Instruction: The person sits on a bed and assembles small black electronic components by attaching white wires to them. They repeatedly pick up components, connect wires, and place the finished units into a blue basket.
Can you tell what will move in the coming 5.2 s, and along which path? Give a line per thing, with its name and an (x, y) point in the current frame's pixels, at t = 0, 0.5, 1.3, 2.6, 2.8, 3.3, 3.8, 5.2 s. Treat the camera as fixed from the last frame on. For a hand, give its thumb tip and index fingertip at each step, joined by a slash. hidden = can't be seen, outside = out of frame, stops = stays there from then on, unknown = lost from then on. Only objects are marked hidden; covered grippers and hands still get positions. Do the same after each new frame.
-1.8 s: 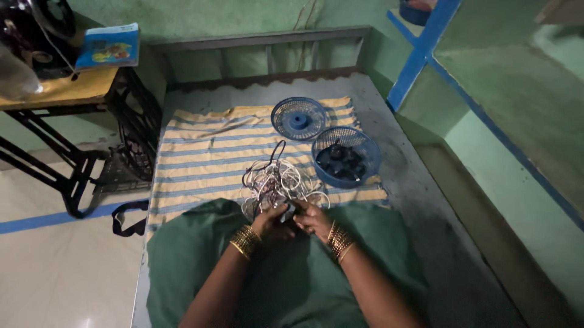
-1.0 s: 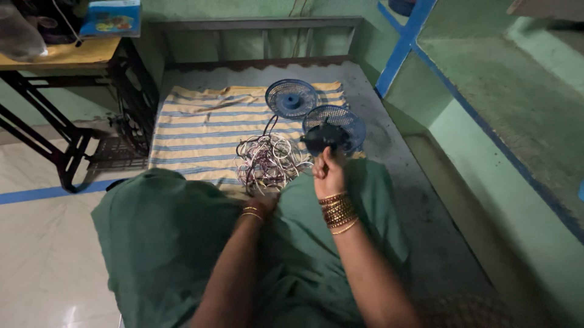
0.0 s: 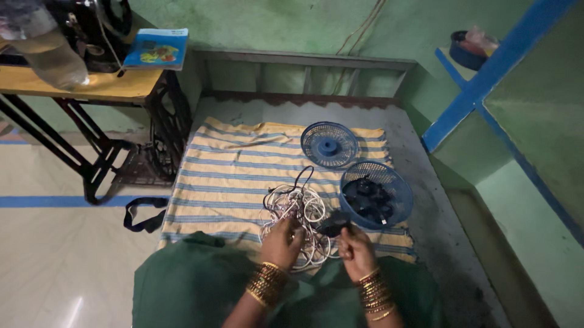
black charger adapter with cord: (334, 224) (308, 227) (294, 201) (289, 204) (289, 203) (291, 202) (291, 201) (288, 205)
left hand: (306, 231)/(299, 227) (299, 221)/(305, 228) (283, 198)/(289, 195) (275, 196)/(290, 206) (278, 192)/(291, 200) (280, 190)/(289, 189) (293, 201)/(289, 200) (279, 194)/(291, 209)
right hand: (345, 230)/(343, 227) (314, 229)/(312, 220) (300, 206)/(296, 197) (296, 207)/(301, 203) (297, 206)/(296, 196) (297, 207)/(296, 203) (297, 208)/(299, 205) (294, 207)/(293, 196)

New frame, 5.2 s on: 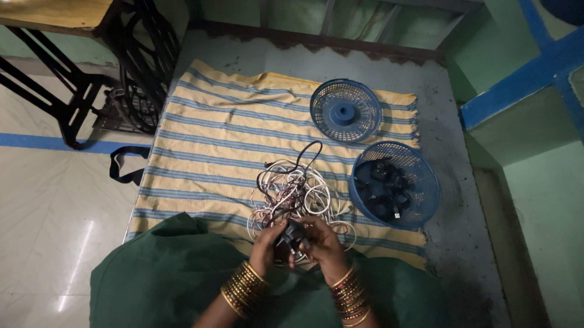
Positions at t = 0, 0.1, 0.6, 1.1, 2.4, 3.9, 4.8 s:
black charger adapter with cord: (292, 236) (292, 239) (298, 229) (288, 236) (296, 224) (289, 231) (296, 227)
left hand: (281, 220)/(295, 237) (283, 222)/(297, 242) (290, 228)/(295, 226) (277, 222)/(291, 231) (291, 224)/(290, 213) (276, 220)/(294, 214) (287, 219)/(294, 214)
right hand: (299, 243)/(300, 223) (303, 248)/(294, 224) (305, 234)/(305, 224) (302, 243)/(299, 230) (306, 233)/(303, 219) (301, 240)/(297, 222) (305, 233)/(305, 220)

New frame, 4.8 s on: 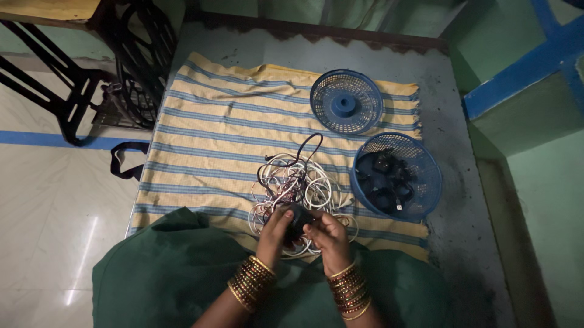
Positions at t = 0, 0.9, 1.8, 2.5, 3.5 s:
left hand: (289, 211)/(296, 206) (279, 213)/(291, 206) (276, 210)/(293, 219) (297, 219)/(292, 212) (276, 212)/(290, 223)
right hand: (306, 226)/(306, 213) (304, 226)/(303, 220) (304, 228)/(301, 234) (308, 223)/(307, 226) (302, 228)/(305, 223)

